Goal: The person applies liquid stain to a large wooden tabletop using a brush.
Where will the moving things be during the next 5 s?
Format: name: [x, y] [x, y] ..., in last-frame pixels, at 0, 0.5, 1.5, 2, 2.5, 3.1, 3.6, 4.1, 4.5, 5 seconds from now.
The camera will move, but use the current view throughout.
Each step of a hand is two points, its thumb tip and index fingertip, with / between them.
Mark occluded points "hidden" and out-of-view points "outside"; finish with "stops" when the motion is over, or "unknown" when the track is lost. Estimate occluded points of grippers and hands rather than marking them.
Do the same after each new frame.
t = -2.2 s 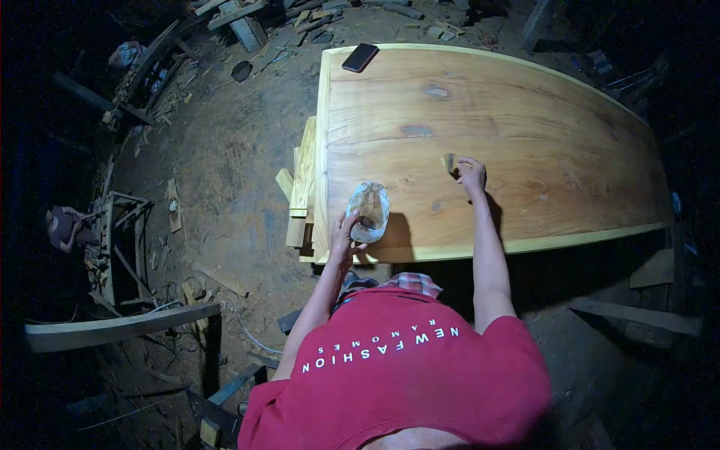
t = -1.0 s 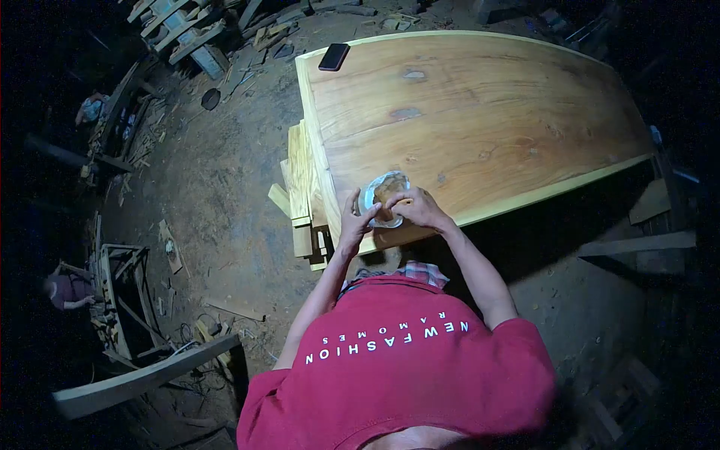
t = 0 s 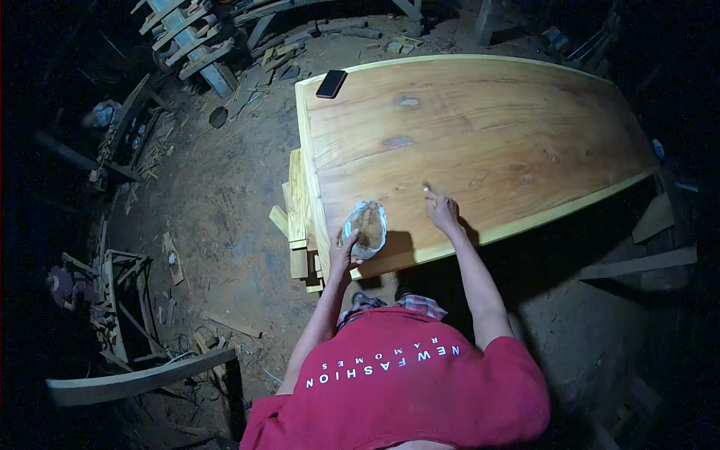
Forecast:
plastic stain container: [366, 229] [382, 223] [407, 225] [413, 236] [401, 246] [391, 254] [368, 262] [347, 258] [332, 263] [330, 264]
small paintbrush: [429, 192] [462, 190] [447, 233] [473, 235] [497, 240] [396, 268] [440, 243] [412, 257] [395, 236] [423, 212]
left hand: [358, 232]/[343, 229] [372, 226]/[360, 224] [398, 228]/[386, 226] [401, 239]/[398, 238] [390, 252]/[383, 246] [383, 265]/[368, 251] [363, 265]/[348, 254] [337, 262]/[329, 254] [320, 266]/[316, 259] [316, 268]/[316, 261]
right hand: [431, 202]/[429, 197] [463, 198]/[461, 194] [455, 237]/[450, 234] [471, 250]/[468, 245] [499, 244]/[497, 241] [399, 274]/[392, 269] [444, 245]/[441, 240] [422, 256]/[419, 253] [398, 251]/[394, 245] [419, 222]/[417, 218]

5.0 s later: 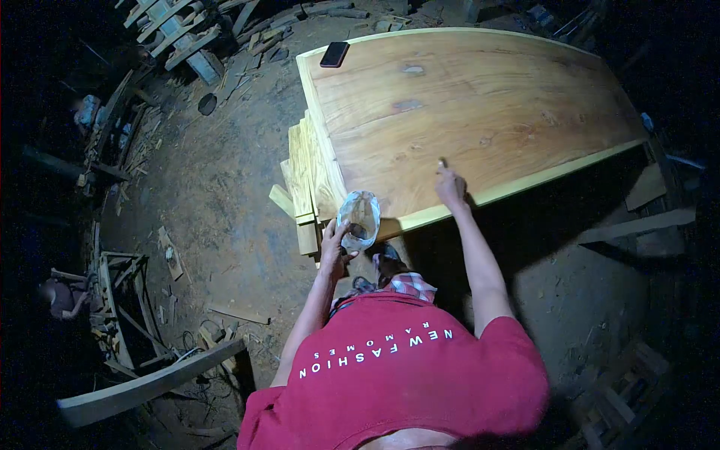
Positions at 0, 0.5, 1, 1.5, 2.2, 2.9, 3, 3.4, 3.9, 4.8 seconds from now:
plastic stain container: [359, 220] [365, 182] [367, 161] [365, 148] [376, 126] [372, 139] [371, 141] [354, 150] [322, 162] [306, 172]
small paintbrush: [443, 165] [443, 144] [440, 125] [429, 107] [380, 118] [442, 97] [432, 99] [389, 111] [348, 129] [309, 170]
left hand: [346, 224]/[341, 220] [353, 183]/[342, 185] [358, 160]/[345, 167] [356, 146]/[346, 152] [370, 126]/[354, 131] [366, 138]/[349, 145] [364, 140]/[349, 146] [347, 151]/[335, 160] [314, 164]/[304, 172] [298, 176]/[291, 174]
right hand: [441, 175]/[438, 172] [442, 152]/[441, 151] [442, 130]/[442, 126] [432, 110]/[430, 108] [388, 116]/[385, 116] [442, 102]/[440, 100] [432, 108]/[430, 107] [397, 109]/[393, 109] [353, 130]/[352, 126] [307, 174]/[304, 174]

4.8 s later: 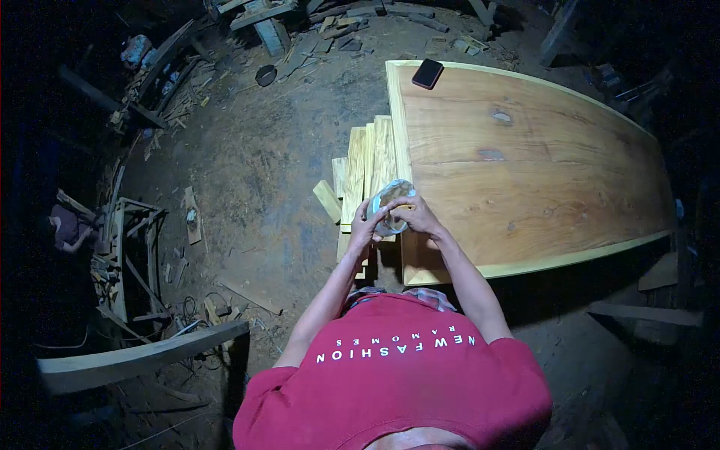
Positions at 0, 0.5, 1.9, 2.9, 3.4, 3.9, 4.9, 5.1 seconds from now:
plastic stain container: [390, 206] [378, 214] [367, 229] [372, 237] [384, 239] [392, 246] [423, 273] [425, 278]
small paintbrush: [397, 207] [437, 176] [425, 195] [470, 213] [437, 238] [440, 233] [433, 282] [438, 289]
left hand: [384, 211]/[371, 200] [373, 216]/[356, 209] [357, 231]/[347, 224] [364, 241]/[354, 230] [377, 241]/[362, 231] [385, 249]/[370, 240] [418, 284]/[399, 263] [419, 288]/[399, 269]
right hand: [394, 211]/[390, 208] [446, 177]/[444, 174] [437, 197]/[434, 191] [467, 222]/[468, 216] [447, 239]/[443, 235] [439, 248]/[438, 240] [428, 287]/[423, 281] [437, 298]/[432, 294]

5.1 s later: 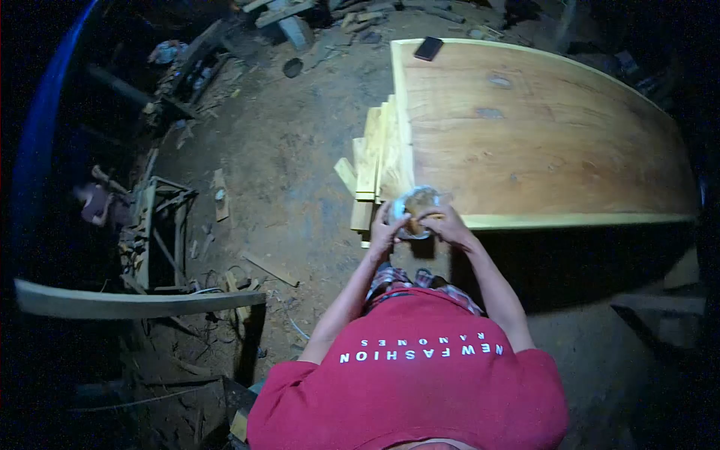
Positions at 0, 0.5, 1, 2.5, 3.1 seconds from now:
plastic stain container: [415, 211] [393, 219] [369, 230] [410, 212] [448, 204]
small paintbrush: [423, 215] [467, 191] [453, 203] [415, 221] [462, 211]
left hand: [407, 218]/[391, 205] [386, 222]/[370, 217] [359, 234]/[350, 231] [395, 218]/[391, 205] [438, 210]/[420, 198]
right hand: [422, 223]/[418, 221] [464, 203]/[462, 198] [461, 206]/[458, 201] [415, 220]/[412, 217] [454, 219]/[458, 224]

